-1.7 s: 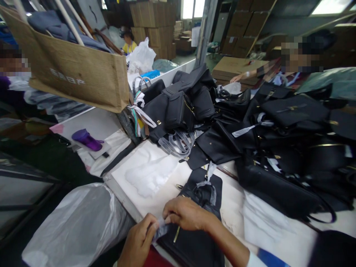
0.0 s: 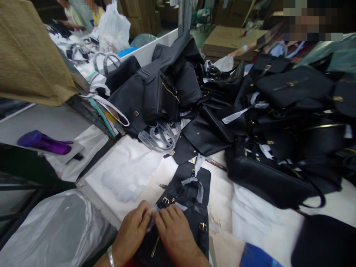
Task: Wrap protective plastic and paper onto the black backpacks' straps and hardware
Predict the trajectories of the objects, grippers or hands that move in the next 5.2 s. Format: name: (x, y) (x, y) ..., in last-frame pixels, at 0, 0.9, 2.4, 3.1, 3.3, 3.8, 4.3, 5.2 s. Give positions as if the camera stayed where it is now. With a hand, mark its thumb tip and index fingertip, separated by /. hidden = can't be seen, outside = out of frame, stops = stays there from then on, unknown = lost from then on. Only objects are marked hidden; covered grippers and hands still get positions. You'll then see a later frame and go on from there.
black backpack with gold zipper: (181, 222) (181, 219) (184, 215) (183, 215) (181, 217) (181, 221) (181, 220) (187, 224)
clear plastic strap sleeve: (152, 217) (164, 208) (174, 194) (180, 193) (179, 194) (176, 204) (180, 201) (180, 204)
left hand: (151, 209)/(149, 218) (161, 204)/(162, 210) (170, 191)/(171, 194) (176, 188)/(175, 192) (177, 190)/(176, 195) (180, 200)/(175, 199) (176, 206)/(174, 197) unknown
right hand: (161, 224)/(156, 212) (171, 210)/(170, 213) (178, 190)/(178, 192) (188, 193)/(186, 190) (183, 199)/(182, 193) (185, 202)/(184, 205) (194, 197)/(193, 200) unknown

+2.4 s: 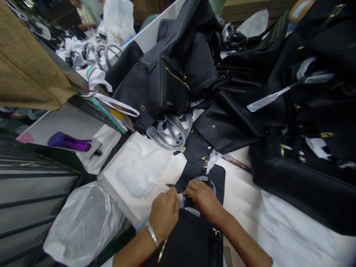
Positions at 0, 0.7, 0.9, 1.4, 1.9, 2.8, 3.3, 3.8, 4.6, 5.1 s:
black backpack with gold zipper: (192, 226) (191, 227) (189, 228) (188, 234) (188, 233) (195, 238) (198, 240) (193, 230) (191, 224) (190, 225)
clear plastic strap sleeve: (181, 200) (188, 200) (187, 200) (183, 213) (188, 210) (188, 212) (188, 213) (187, 209) (183, 212) (183, 211)
left hand: (175, 197)/(177, 200) (183, 193)/(183, 198) (185, 195)/(183, 201) (187, 209)/(181, 206) (182, 215)/(180, 204) unknown
right hand: (186, 195)/(186, 197) (197, 201)/(194, 196) (192, 207)/(190, 200) (194, 211)/(192, 214) (205, 207)/(203, 209) unknown

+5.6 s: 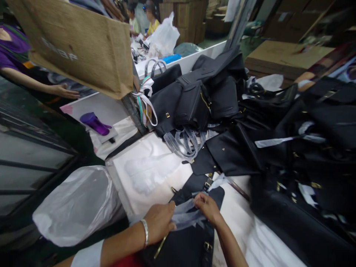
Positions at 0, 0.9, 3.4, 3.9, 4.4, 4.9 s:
black backpack with gold zipper: (188, 230) (186, 232) (175, 257) (183, 253) (185, 253) (182, 261)
clear plastic strap sleeve: (185, 215) (180, 217) (206, 199) (233, 167) (228, 182) (228, 182)
right hand: (196, 202)/(196, 204) (195, 204)/(192, 204) (218, 253)/(210, 265) (274, 209)/(285, 204) outside outside

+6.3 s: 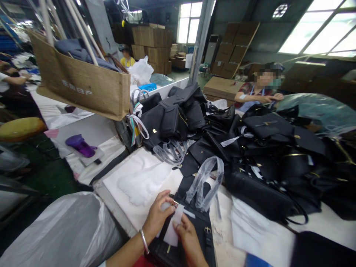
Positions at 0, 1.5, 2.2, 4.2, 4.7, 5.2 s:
black backpack with gold zipper: (188, 226) (187, 224) (184, 227) (174, 243) (181, 248) (184, 250)
white wrapping paper piece: (174, 224) (169, 217) (168, 217) (160, 224) (171, 231) (186, 227)
left hand: (173, 207)/(175, 204) (171, 203)/(176, 202) (174, 207)/(179, 209) (173, 223)/(171, 218) (177, 224)/(178, 224) (183, 227)/(189, 227)
right hand: (175, 222)/(173, 208) (172, 220)/(173, 206) (187, 216)/(181, 213) (171, 218)/(175, 215) (180, 221)/(180, 220) (191, 225)/(189, 218)

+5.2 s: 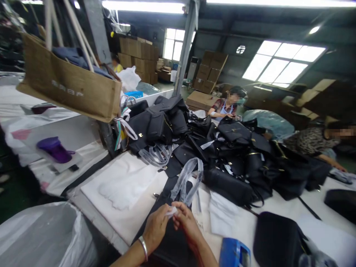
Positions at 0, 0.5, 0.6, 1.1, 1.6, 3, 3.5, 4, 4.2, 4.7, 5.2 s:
black backpack with gold zipper: (170, 234) (185, 229) (185, 224) (185, 230) (184, 232) (181, 233) (181, 236) (178, 233) (176, 231) (173, 221) (176, 215)
white wrapping paper piece: (171, 212) (175, 218) (177, 220) (175, 219) (172, 221) (176, 219) (174, 221) (174, 219) (176, 217) (165, 217) (161, 214)
left hand: (168, 215)/(174, 215) (181, 220)/(179, 215) (181, 223)/(178, 218) (180, 222)/(175, 217) (177, 224)/(173, 217) (181, 220)/(180, 221) (179, 220)/(178, 220) (179, 218)/(178, 221) (178, 219)/(177, 220) (173, 209)/(174, 212) (168, 202)/(172, 202)
right hand: (176, 212)/(174, 207) (177, 218)/(176, 209) (181, 224)/(182, 214) outside outside outside outside unknown

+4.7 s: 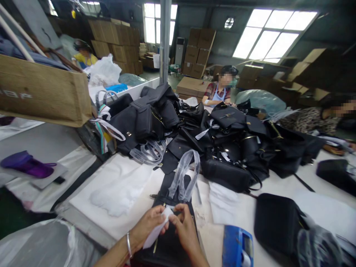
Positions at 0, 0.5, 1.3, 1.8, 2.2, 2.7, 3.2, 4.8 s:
black backpack with gold zipper: (170, 226) (172, 218) (171, 230) (173, 235) (173, 235) (178, 233) (179, 233) (175, 236)
white wrapping paper piece: (160, 224) (156, 221) (157, 221) (155, 218) (155, 217) (168, 223) (166, 223) (163, 222)
left hand: (168, 215)/(169, 217) (162, 207)/(167, 204) (155, 217)/(163, 222) (156, 220)/(163, 221) (160, 218)/(161, 226) (170, 230)/(165, 235) (169, 230)/(165, 237) (165, 223)/(164, 231)
right hand: (173, 216)/(176, 210) (172, 207)/(170, 200) (162, 224)/(163, 215) (157, 226)/(159, 214) (160, 233)/(163, 213) (177, 229)/(177, 229) outside unknown

